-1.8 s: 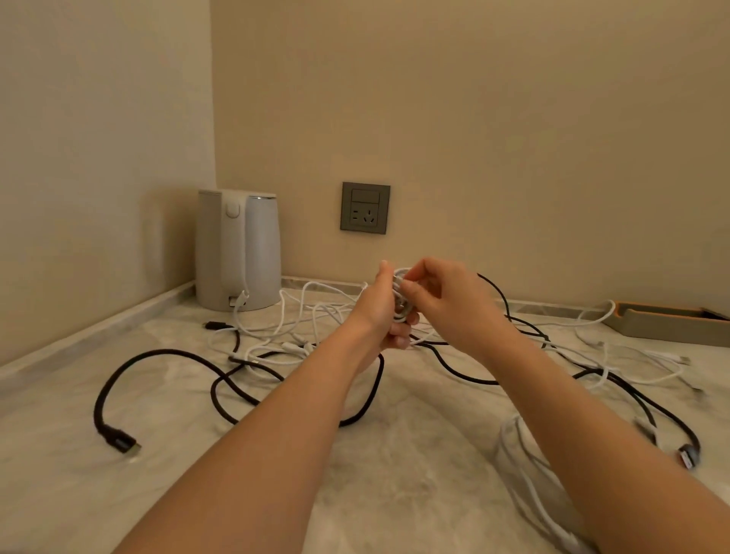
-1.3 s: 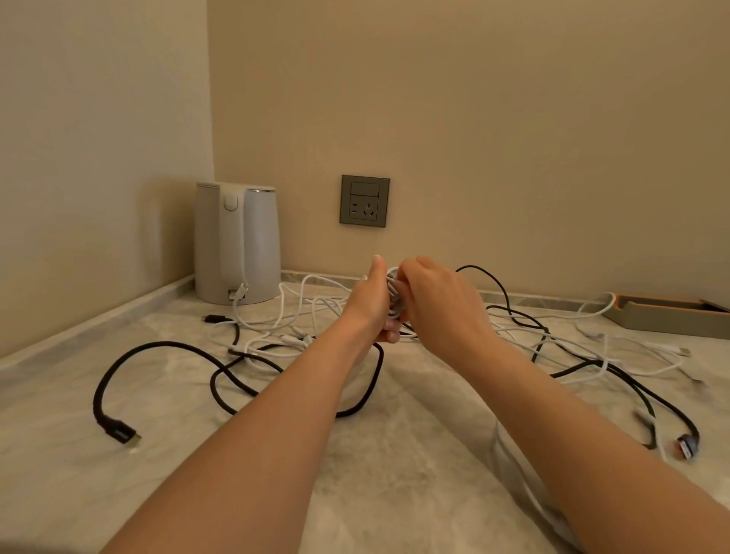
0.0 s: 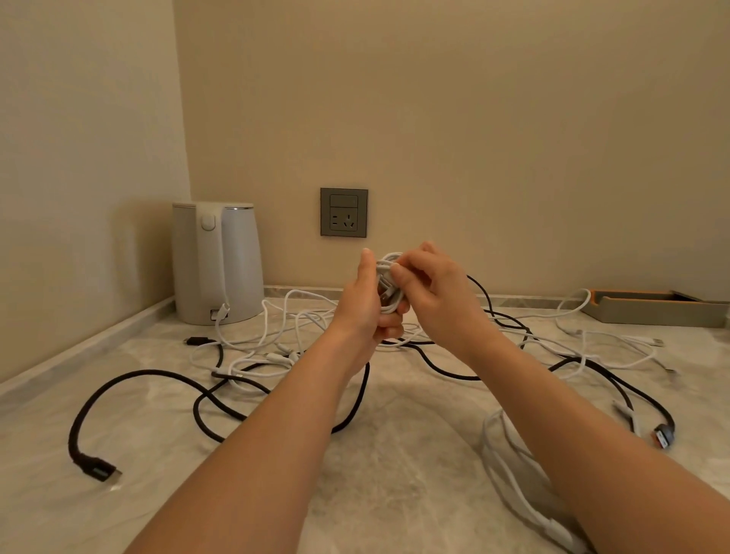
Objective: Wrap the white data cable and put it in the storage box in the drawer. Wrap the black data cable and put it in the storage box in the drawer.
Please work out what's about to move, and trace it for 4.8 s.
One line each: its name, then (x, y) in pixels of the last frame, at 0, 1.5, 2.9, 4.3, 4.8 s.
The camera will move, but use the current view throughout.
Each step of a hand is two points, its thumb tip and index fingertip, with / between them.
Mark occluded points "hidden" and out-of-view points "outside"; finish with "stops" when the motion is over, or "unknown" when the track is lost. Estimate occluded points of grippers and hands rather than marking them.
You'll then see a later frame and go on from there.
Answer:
white data cable: (388, 283) (365, 273) (461, 342) outside outside
left hand: (368, 246)/(410, 284) (332, 257)/(382, 270) (414, 294)/(447, 311) outside outside
right hand: (392, 268)/(386, 283) (377, 271)/(375, 275) (460, 319)/(447, 301) outside outside

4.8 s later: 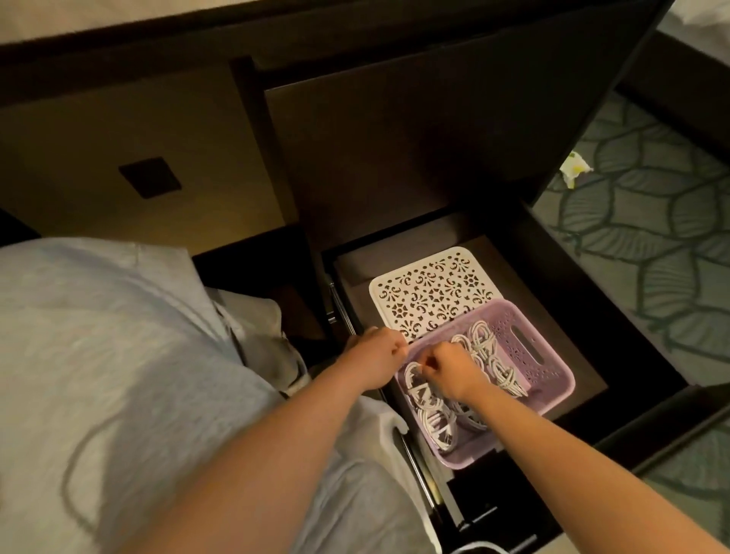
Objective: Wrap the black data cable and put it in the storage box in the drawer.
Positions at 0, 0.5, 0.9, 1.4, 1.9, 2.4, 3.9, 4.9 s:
left hand: (400, 345)/(402, 361) (401, 346)/(397, 361) (363, 254)/(363, 270) outside outside outside outside outside
right hand: (416, 366)/(420, 372) (416, 362)/(420, 369) (387, 261)/(385, 266) outside outside outside outside outside

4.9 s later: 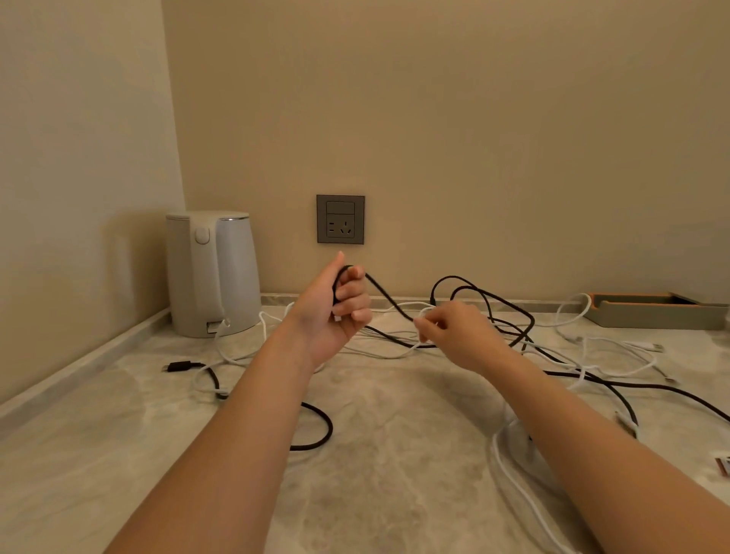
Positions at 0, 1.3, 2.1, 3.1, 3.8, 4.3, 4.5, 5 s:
black braided data cable: (376, 287) (401, 338) (397, 315) (380, 332) (382, 328) (364, 314) (356, 311) (362, 331)
left hand: (345, 251)/(359, 274) (408, 266)/(409, 297) (413, 261)/(392, 304) (390, 290)/(399, 320) (390, 274)/(383, 304) (348, 259)/(363, 276) (331, 259)/(351, 272) (363, 282)/(377, 308)
right hand: (415, 316)/(422, 343) (399, 291)/(402, 324) (386, 322)/(383, 339) (385, 285)/(406, 301) (385, 296)/(368, 322) (364, 343)/(362, 343) (359, 339)/(373, 356) (355, 312)/(363, 324)

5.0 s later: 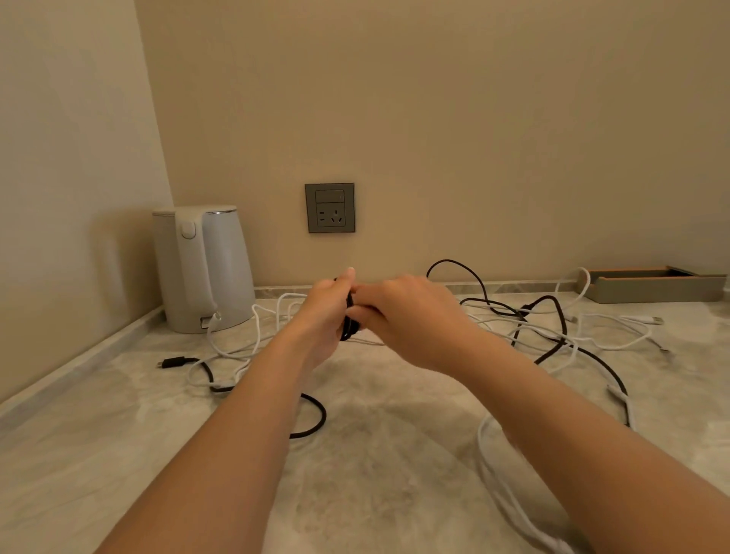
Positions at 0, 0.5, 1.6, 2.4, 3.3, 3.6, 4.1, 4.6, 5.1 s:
black braided data cable: (349, 316) (377, 322) (353, 287) (365, 314) (377, 291) (371, 285) (375, 286) (377, 278) (394, 274)
left hand: (353, 269)/(368, 294) (379, 247)/(402, 318) (349, 238)/(363, 253) (372, 260)/(397, 300) (375, 243)/(377, 279) (362, 238)/(350, 276) (356, 227)/(354, 277) (362, 214)/(357, 267) (366, 233)/(392, 272)
right hand: (343, 298)/(353, 310) (380, 286)/(403, 301) (357, 334)/(378, 347) (361, 287)/(383, 302) (384, 284)/(393, 315) (381, 255)/(378, 305) (383, 250)/(362, 276) (387, 240)/(382, 277) (409, 244)/(407, 284)

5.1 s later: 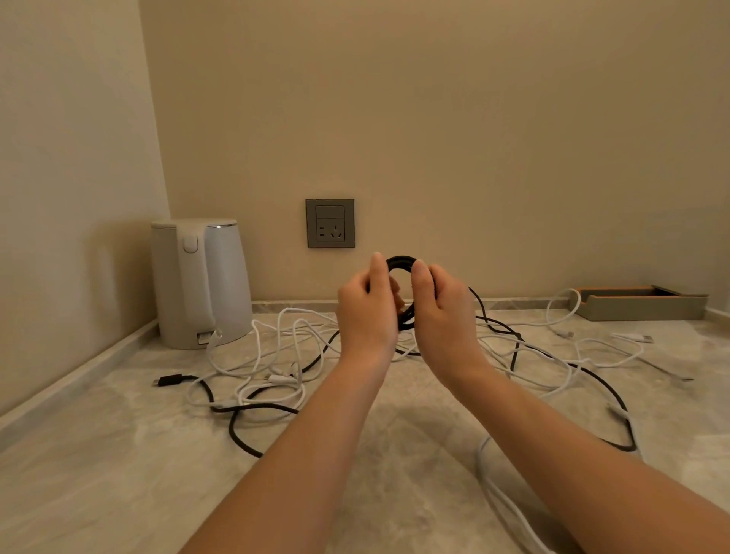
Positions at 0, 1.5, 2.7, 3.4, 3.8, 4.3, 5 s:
black braided data cable: (401, 291) (364, 314) (412, 332) (356, 306) (398, 334) (381, 286) (384, 278)
left hand: (374, 250)/(399, 290) (342, 276)/(339, 313) (404, 259)/(426, 313) (332, 263)/(329, 307) (396, 298)/(376, 327) (383, 278)/(395, 301) (363, 257)/(379, 282)
right hand: (416, 262)/(415, 302) (376, 289)/(401, 313) (396, 284)/(398, 300) (348, 308)/(376, 324) (382, 301)/(406, 316) (403, 279)/(387, 282) (381, 271)/(379, 288)

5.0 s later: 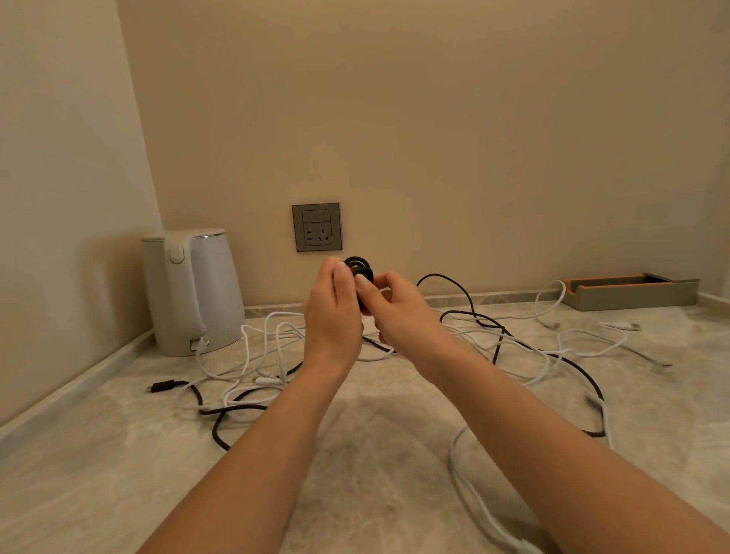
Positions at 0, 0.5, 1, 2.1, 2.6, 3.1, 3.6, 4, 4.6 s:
black braided data cable: (359, 280) (341, 295) (358, 293) (369, 306) (374, 339) (357, 306) (352, 311) (357, 313) (350, 302)
left hand: (338, 260)/(353, 284) (320, 290)/(344, 298) (331, 283)/(361, 299) (345, 292)/(374, 304) (356, 311)/(372, 337) (343, 304)/(365, 307) (342, 309)/(366, 310) (354, 299)/(372, 305) (341, 299)/(365, 297)
right hand: (356, 274)/(356, 289) (362, 275)/(354, 284) (362, 279)/(375, 297) (365, 290)/(373, 300) (372, 326)/(377, 336) (354, 306)/(347, 294) (350, 303)/(346, 294) (365, 292)/(351, 281) (356, 296)/(350, 291)

